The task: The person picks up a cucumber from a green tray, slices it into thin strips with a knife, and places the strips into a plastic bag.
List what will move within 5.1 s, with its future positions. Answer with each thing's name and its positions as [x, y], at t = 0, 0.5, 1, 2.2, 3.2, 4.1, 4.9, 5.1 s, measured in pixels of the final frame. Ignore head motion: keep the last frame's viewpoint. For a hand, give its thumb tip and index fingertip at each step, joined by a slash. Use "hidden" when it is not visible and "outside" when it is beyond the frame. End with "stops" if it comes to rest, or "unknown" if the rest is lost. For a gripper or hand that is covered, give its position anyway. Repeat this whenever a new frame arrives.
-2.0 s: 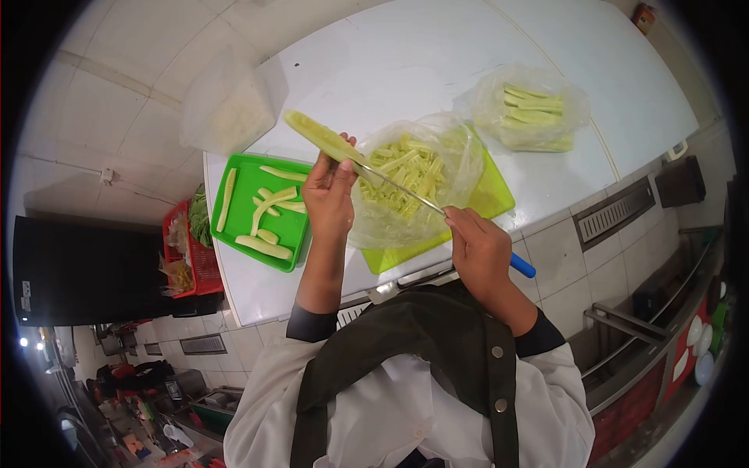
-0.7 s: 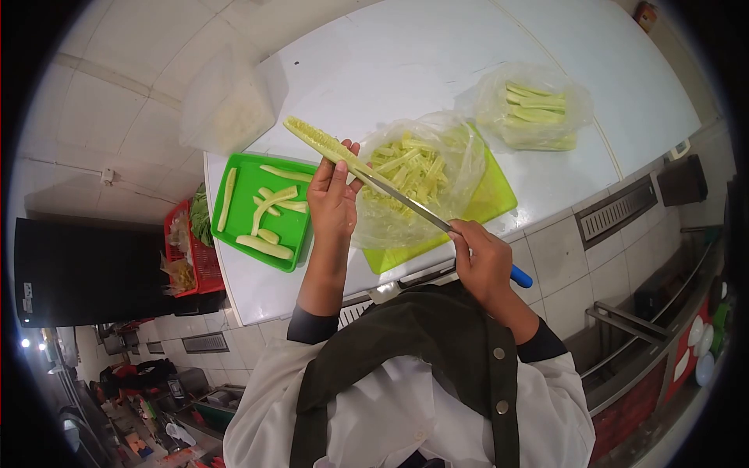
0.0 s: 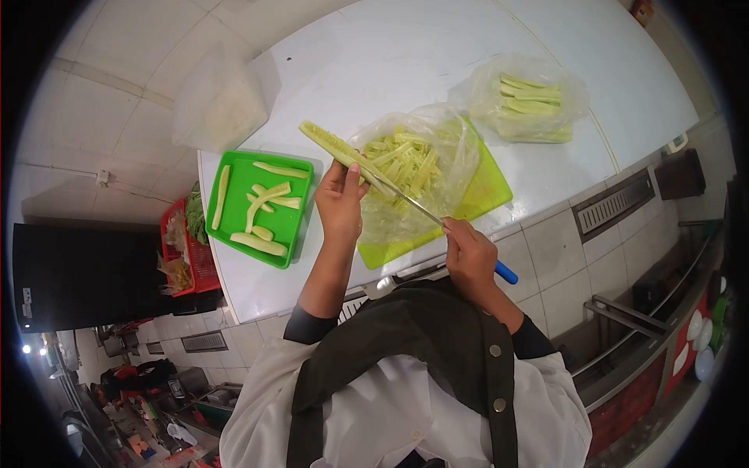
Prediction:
blue-handled kitchen knife: [438, 220] [457, 225] [455, 230] [431, 225] [431, 220] [421, 231] [439, 226] [441, 229]
peeled cucumber half: [346, 154] [376, 174] [387, 203] [338, 155] [346, 152] [356, 152] [369, 163] [366, 165]
left hand: [355, 165]/[353, 150] [373, 173]/[381, 167] [379, 194]/[395, 195] [320, 164]/[341, 144] [329, 160]/[351, 140] [342, 160]/[362, 141] [361, 164]/[369, 149] [351, 163]/[368, 153]
right hand: [452, 233]/[448, 223] [466, 233]/[466, 222] [463, 235]/[463, 226] [444, 234]/[440, 207] [444, 230]/[439, 206] [427, 239]/[420, 219] [448, 234]/[445, 214] [452, 237]/[448, 217]

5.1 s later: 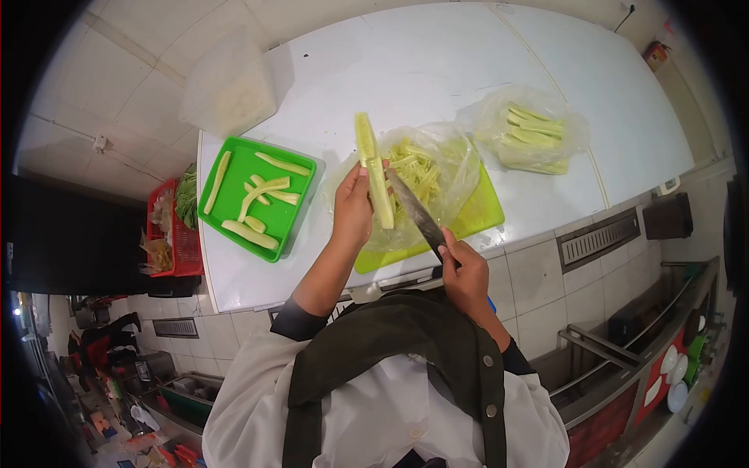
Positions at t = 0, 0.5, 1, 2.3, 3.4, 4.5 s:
blue-handled kitchen knife: [438, 241] [424, 253] [420, 251] [449, 221] [439, 221] [441, 231]
peeled cucumber half: [374, 171] [343, 162] [343, 159] [339, 152] [373, 176] [359, 165]
left hand: [361, 167]/[377, 159] [327, 162]/[350, 150] [327, 160]/[348, 146] [331, 158]/[333, 137] [371, 178]/[358, 151] [346, 164]/[340, 141]
right hand: [447, 251]/[446, 231] [436, 263]/[432, 244] [432, 260]/[430, 242] [457, 229]/[458, 210] [453, 235]/[454, 225] [453, 245]/[451, 234]

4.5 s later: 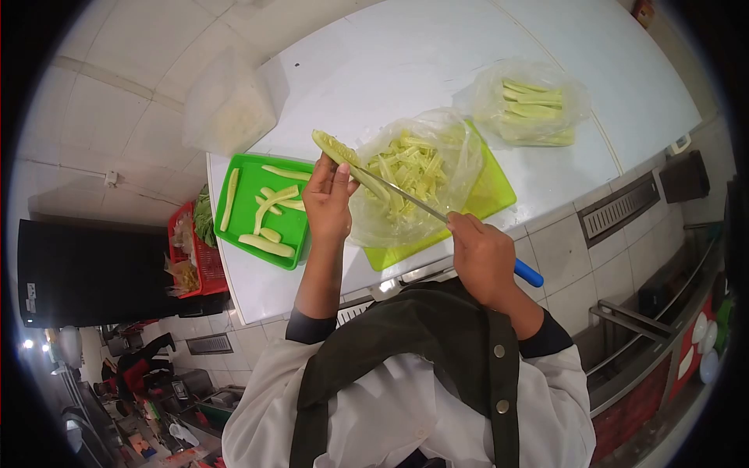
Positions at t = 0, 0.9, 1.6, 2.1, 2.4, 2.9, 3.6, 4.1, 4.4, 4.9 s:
blue-handled kitchen knife: [445, 219] [476, 238] [519, 221] [615, 249] [620, 226] [603, 206] [503, 199] [478, 208] [490, 205] [446, 203]
peeled cucumber half: [352, 164] [376, 225] [411, 165] [541, 87] [541, 89] [518, 84] stops
peeled cucumber half: [267, 245] [267, 245] [267, 245] [267, 245] [267, 245] [267, 245] [267, 245] [265, 222] [232, 205] [354, 180]
left hand: [341, 165]/[333, 143] [374, 194]/[385, 195] [400, 145]/[401, 124] [536, 89]/[523, 77] [522, 83]/[511, 80] [459, 112]/[452, 86] [262, 242]/[265, 228] [262, 229]/[265, 224] [202, 197]/[217, 184] [332, 161]/[359, 149]
right hand: [459, 232]/[455, 221] [482, 244]/[485, 238] [522, 229]/[523, 223] [616, 252]/[614, 251] [622, 228]/[619, 228] [601, 215]/[604, 212] [504, 205]/[506, 200] [477, 212]/[485, 202] [489, 217]/[495, 204] [460, 215]/[457, 193]

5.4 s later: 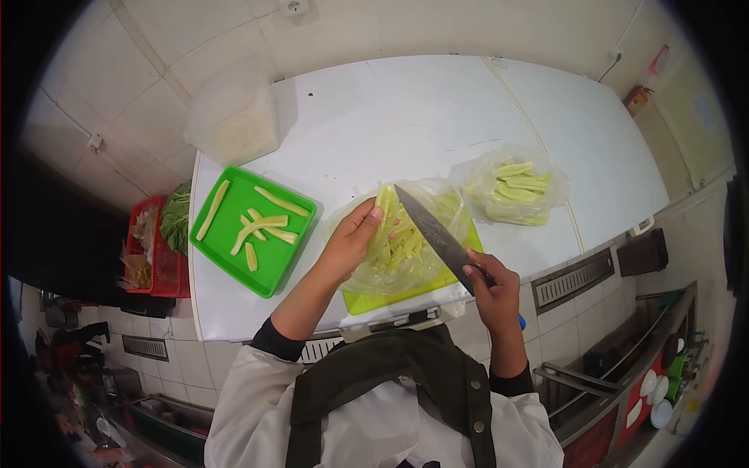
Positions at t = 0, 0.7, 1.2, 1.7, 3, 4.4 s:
blue-handled kitchen knife: [459, 260] [462, 261] [460, 259] [454, 265] [444, 264] [442, 273]
peeled cucumber half: [380, 225] [376, 214] [379, 215] [377, 214] [375, 241] [366, 222]
left hand: [378, 207]/[395, 203] [372, 195]/[387, 191] [377, 199]/[390, 192] [373, 190]/[391, 184] [360, 195]/[385, 198] [357, 215]/[374, 202]
right hand: [468, 269]/[468, 252] [471, 267]/[472, 251] [470, 267]/[470, 251] [462, 271]/[462, 256] [446, 272]/[443, 261] [453, 277]/[448, 262]

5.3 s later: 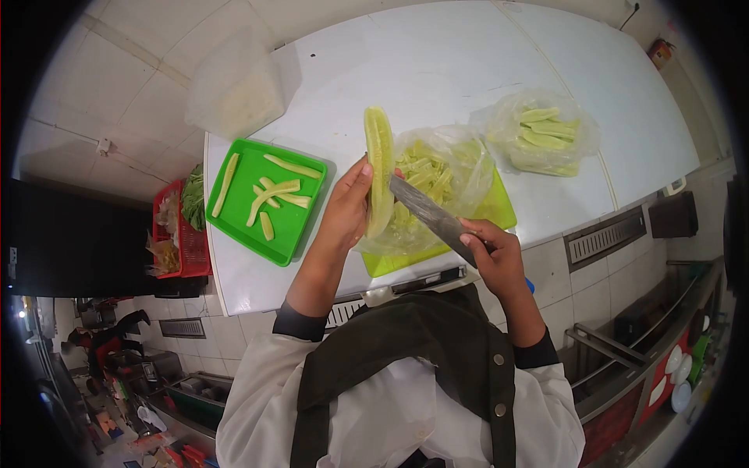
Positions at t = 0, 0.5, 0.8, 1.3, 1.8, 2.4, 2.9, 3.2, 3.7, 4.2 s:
blue-handled kitchen knife: [459, 238] [459, 244] [454, 250] [449, 250] [437, 245] [462, 244] [463, 228] [465, 230] [463, 236] [466, 240]
peeled cucumber half: [380, 171] [375, 168] [368, 163] [358, 154] [357, 150] [361, 150] [374, 156] [377, 160] [364, 157] [354, 152]
left hand: [367, 163]/[392, 155] [360, 154]/[380, 148] [348, 149]/[368, 141] [332, 144]/[352, 130] [337, 153]/[341, 134] [360, 154]/[348, 133] [378, 167]/[365, 139] [378, 168]/[364, 141] [367, 167]/[349, 139] [356, 161]/[336, 135]
right hand: [466, 239]/[463, 224] [469, 247]/[465, 233] [462, 250]/[457, 235] [456, 249]/[452, 236] [441, 244]/[441, 228] [465, 252]/[463, 244] [476, 239]/[475, 230] [476, 243]/[474, 231] [476, 255]/[469, 236] [479, 258]/[476, 244]

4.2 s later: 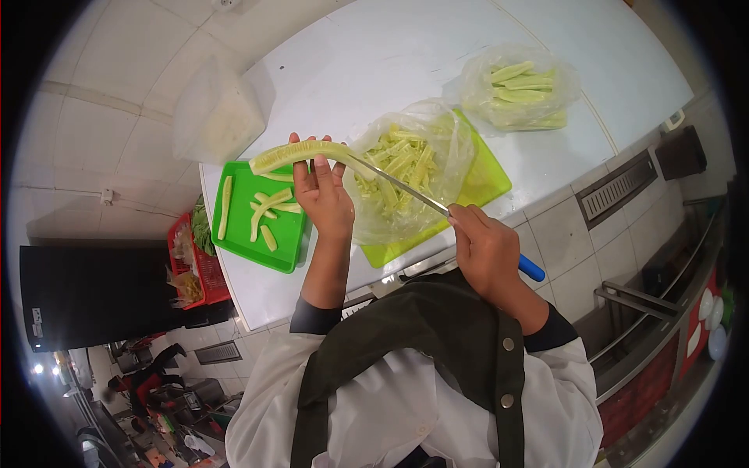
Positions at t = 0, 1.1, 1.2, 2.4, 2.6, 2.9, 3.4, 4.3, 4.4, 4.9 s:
blue-handled kitchen knife: [445, 212] [449, 224] [446, 226] [454, 231] [453, 229] [449, 228] [438, 225] [445, 224] [451, 222] [457, 219]
peeled cucumber half: [316, 150] [344, 160] [350, 164] [377, 171] [377, 173] [380, 170] [380, 167] [375, 171] [377, 172] [370, 172]
left hand: [318, 157]/[297, 138] [340, 165]/[328, 145] [346, 167]/[336, 148] [367, 170]/[375, 153] [367, 169]/[375, 152] [370, 167]/[378, 149] [370, 164]/[378, 147] [364, 162]/[372, 149] [365, 165]/[373, 152] [355, 163]/[369, 149]
right hand: [463, 227]/[456, 213] [460, 231]/[460, 223] [458, 233]/[457, 225] [464, 237]/[462, 230] [461, 236]/[460, 229] [454, 234]/[452, 229] [445, 233]/[441, 228] [455, 230]/[455, 225] [458, 226]/[458, 218] [462, 225]/[462, 218]

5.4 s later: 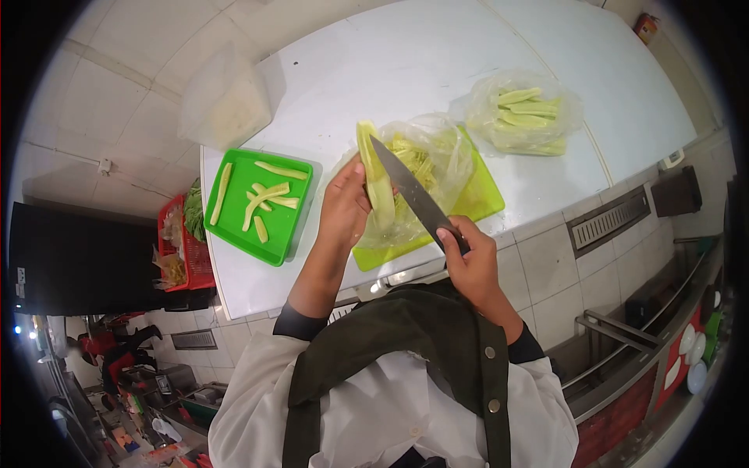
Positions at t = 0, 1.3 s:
left hand: [360, 165]/[376, 149] [373, 171]/[354, 139]

